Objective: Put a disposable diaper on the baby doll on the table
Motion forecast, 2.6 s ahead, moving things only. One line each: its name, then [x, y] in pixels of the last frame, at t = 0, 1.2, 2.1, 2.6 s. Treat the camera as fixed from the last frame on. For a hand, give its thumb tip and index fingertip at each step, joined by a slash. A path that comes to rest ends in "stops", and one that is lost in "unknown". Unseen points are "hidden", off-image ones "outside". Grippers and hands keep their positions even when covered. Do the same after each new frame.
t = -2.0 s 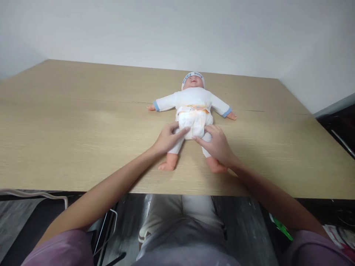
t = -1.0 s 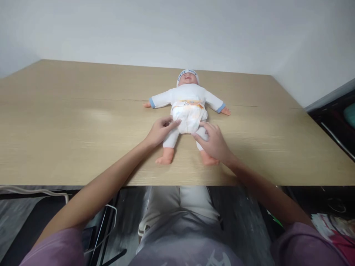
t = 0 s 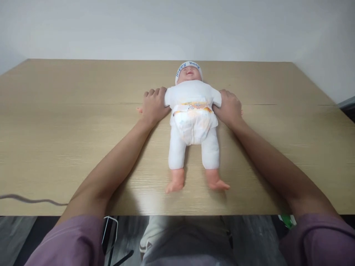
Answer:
baby doll in white outfit: [192, 108] outside outside outside
white disposable diaper: [192, 124] outside outside outside
left hand: [175, 104]/[167, 93] outside outside outside
right hand: [212, 103]/[216, 97] outside/[210, 262] outside [234, 253]/[224, 238]

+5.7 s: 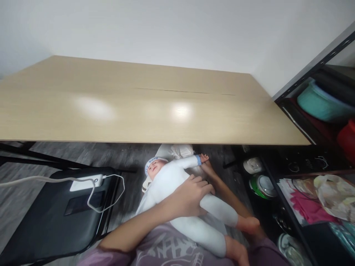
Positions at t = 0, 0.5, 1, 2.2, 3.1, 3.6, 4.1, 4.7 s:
baby doll in white outfit: [180, 192] [180, 191] [179, 191] [179, 212] [192, 152] [185, 129] [182, 106] [184, 91]
left hand: [206, 213]/[212, 196] [207, 212]/[212, 195] [206, 213]/[212, 194] [147, 204]/[139, 191] [165, 138]/[162, 134] [161, 117]/[156, 116] [162, 99]/[155, 97] [161, 88]/[154, 83]

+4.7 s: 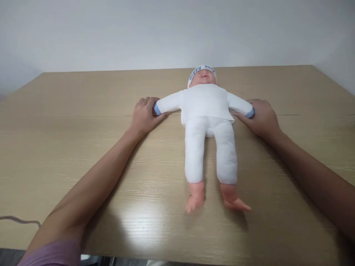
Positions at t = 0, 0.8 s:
right hand: [233, 114]/[240, 106] [245, 113]/[249, 102]

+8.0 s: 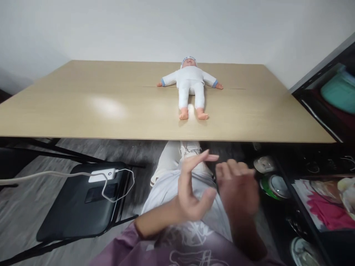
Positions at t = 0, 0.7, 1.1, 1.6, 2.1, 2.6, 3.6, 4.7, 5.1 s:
left hand: [215, 189]/[208, 157] [200, 169]/[199, 161] [194, 168]/[195, 169] [198, 170]/[199, 170] [197, 170]/[198, 169] [196, 168]/[198, 165] [193, 160]/[193, 156] [190, 160]/[191, 161] [191, 159]/[190, 161]
right hand: [222, 159]/[224, 172] [205, 166]/[200, 168] [200, 167]/[196, 167] [202, 168]/[196, 167] [201, 168]/[196, 166] [200, 167]/[196, 165] [202, 161]/[197, 161] [192, 164]/[190, 161] [192, 162]/[190, 159]

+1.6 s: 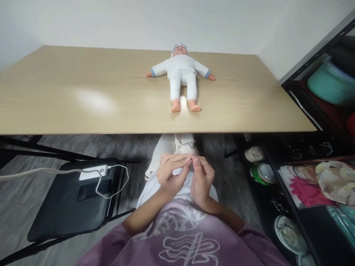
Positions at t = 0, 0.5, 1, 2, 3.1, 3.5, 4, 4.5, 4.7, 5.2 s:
left hand: [190, 161]/[190, 161] [189, 161]/[190, 160] [188, 159]/[190, 156] [185, 152]/[185, 148] [182, 152]/[183, 153] [183, 151]/[183, 153] [184, 151]/[184, 153] [181, 150]/[180, 155] [183, 150]/[182, 153] [183, 150]/[182, 151]
right hand: [193, 159]/[188, 159] [193, 159]/[188, 158] [192, 158]/[188, 156] [194, 152]/[189, 152] [185, 156]/[183, 153] [185, 154]/[182, 152] stops

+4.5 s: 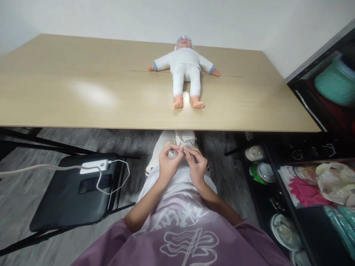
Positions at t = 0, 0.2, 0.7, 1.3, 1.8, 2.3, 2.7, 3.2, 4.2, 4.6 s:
white disposable diaper: [186, 140] [186, 140] [186, 140] [186, 140] [187, 148] [188, 150] [191, 152] [187, 142] [186, 125] [183, 121]
left hand: [184, 147]/[182, 152] [185, 147]/[184, 150] [185, 147]/[184, 148] [181, 146]/[176, 150] [178, 142]/[175, 145] [189, 144]/[181, 145] [185, 159]/[175, 153] [180, 137]/[174, 134] [166, 97]/[168, 84] [179, 101]/[194, 96]
right hand: [185, 151]/[183, 149] [186, 150]/[185, 148] [186, 150]/[184, 148] [193, 146]/[193, 146] [197, 144]/[196, 147] [191, 147]/[190, 148] [199, 154]/[197, 146] [198, 139]/[205, 126] [178, 125]/[175, 111] [178, 126]/[174, 111]

